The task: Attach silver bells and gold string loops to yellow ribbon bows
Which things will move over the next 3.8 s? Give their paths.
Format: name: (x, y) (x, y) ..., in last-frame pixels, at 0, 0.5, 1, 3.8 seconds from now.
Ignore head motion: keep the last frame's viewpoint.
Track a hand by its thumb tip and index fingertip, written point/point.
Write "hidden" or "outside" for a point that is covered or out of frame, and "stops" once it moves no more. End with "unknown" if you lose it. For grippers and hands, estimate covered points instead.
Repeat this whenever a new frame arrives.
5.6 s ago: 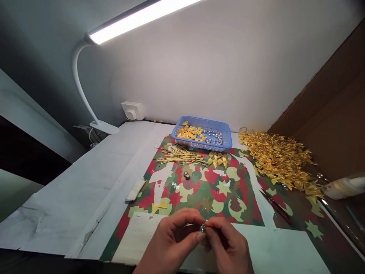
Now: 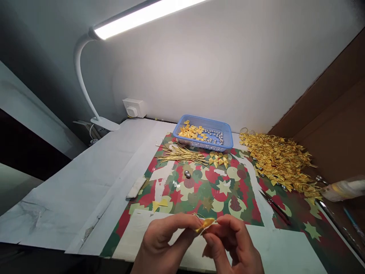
yellow ribbon bow: (205, 225) (196, 212) (204, 251) (197, 234)
small silver bell: hidden (185, 229) hidden (195, 247)
sewing needle with thread: (198, 218) (190, 205) hidden (222, 233)
left hand: (197, 224)/(203, 226) (190, 212)/(191, 211) (202, 243)/(205, 250) (197, 228)/(193, 236)

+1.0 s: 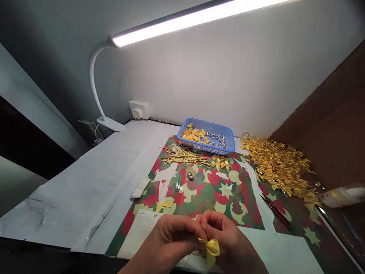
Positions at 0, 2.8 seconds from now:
yellow ribbon bow: (210, 249) (204, 232)
left hand: (209, 241)/(212, 247) (205, 226)/(200, 234)
right hand: (205, 226)/(203, 233) (235, 223)/(230, 215)

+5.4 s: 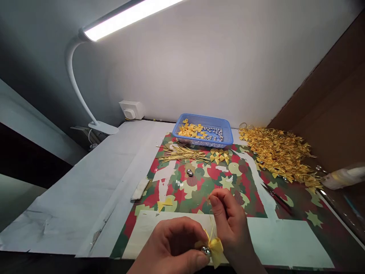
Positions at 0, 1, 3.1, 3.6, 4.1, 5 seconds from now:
yellow ribbon bow: (214, 249) (201, 233) (201, 208) stops
small silver bell: (206, 251) (196, 231) (200, 213) stops
gold string: hidden hidden hidden (194, 147) (199, 207) (201, 224)
sewing needle with thread: (210, 205) (202, 214) (217, 208) hidden hidden hidden
left hand: (213, 256)/(207, 246) (201, 224)/(203, 224) (192, 157)/(190, 152) (196, 156)/(197, 158) unknown
right hand: (212, 199)/(209, 208) (206, 228)/(202, 218) (232, 197)/(222, 189) unknown

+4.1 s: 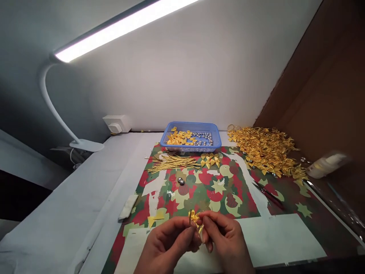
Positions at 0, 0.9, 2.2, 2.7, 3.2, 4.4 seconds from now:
gold string: (190, 218) (192, 236) (197, 240) (197, 245) (200, 251) (198, 250)
right hand: (203, 216)/(194, 221) (201, 234)/(189, 221) (204, 242)/(197, 233) (207, 240)/(196, 238) (207, 241)/(200, 246) (207, 235)/(206, 252)

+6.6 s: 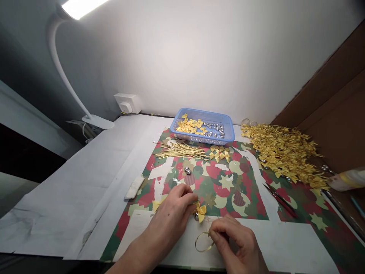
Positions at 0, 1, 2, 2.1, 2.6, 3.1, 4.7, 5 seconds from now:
yellow ribbon bow: (200, 211) (201, 219) (204, 218) (204, 218) (201, 222) (199, 223) (192, 203) (178, 190)
small silver bell: (197, 217) (198, 226) hidden hidden (202, 229) (198, 228) hidden hidden
gold string: (204, 241) (204, 239) (202, 234) (202, 233) (201, 236) (201, 238) (201, 206) (183, 196)
sewing needle with thread: (208, 225) hidden hidden hidden hidden (254, 226) hidden hidden
left hand: (192, 201)/(200, 206) (193, 214)/(204, 226) (201, 219)/(204, 227) (200, 218)/(203, 228) (205, 224)/(205, 225) (200, 221)/(194, 217) (191, 206)/(188, 206) (178, 195)/(175, 196)
right hand: (215, 230)/(217, 246) (212, 222)/(206, 232) (213, 222)/(205, 227) (212, 222)/(205, 228) (206, 220)/(204, 232) (274, 194)/(278, 181) unknown

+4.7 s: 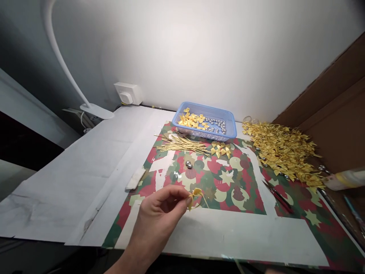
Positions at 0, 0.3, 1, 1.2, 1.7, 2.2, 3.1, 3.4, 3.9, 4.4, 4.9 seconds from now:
yellow ribbon bow: (194, 196) (182, 182) (197, 207) (197, 207) (198, 209) (198, 209) (201, 212) (201, 211) (201, 209) (200, 211) (199, 213)
gold string: (202, 199) (185, 188) (201, 222) (201, 221) (201, 222) (202, 223) (202, 228) (202, 228) (201, 226) stops
sewing needle with thread: hidden hidden (204, 216) (204, 216) (204, 217) (204, 217) (196, 212) (196, 209) (196, 209) (195, 207) hidden
left hand: (193, 198)/(190, 199) (180, 187)/(177, 188) (196, 210)/(189, 208) (196, 208)/(190, 207) (199, 217)/(191, 210) (201, 215)/(191, 212) (201, 214)/(192, 212) (202, 212)/(192, 211) (203, 212)/(194, 211) (203, 215)/(193, 216) (201, 212)/(193, 211)

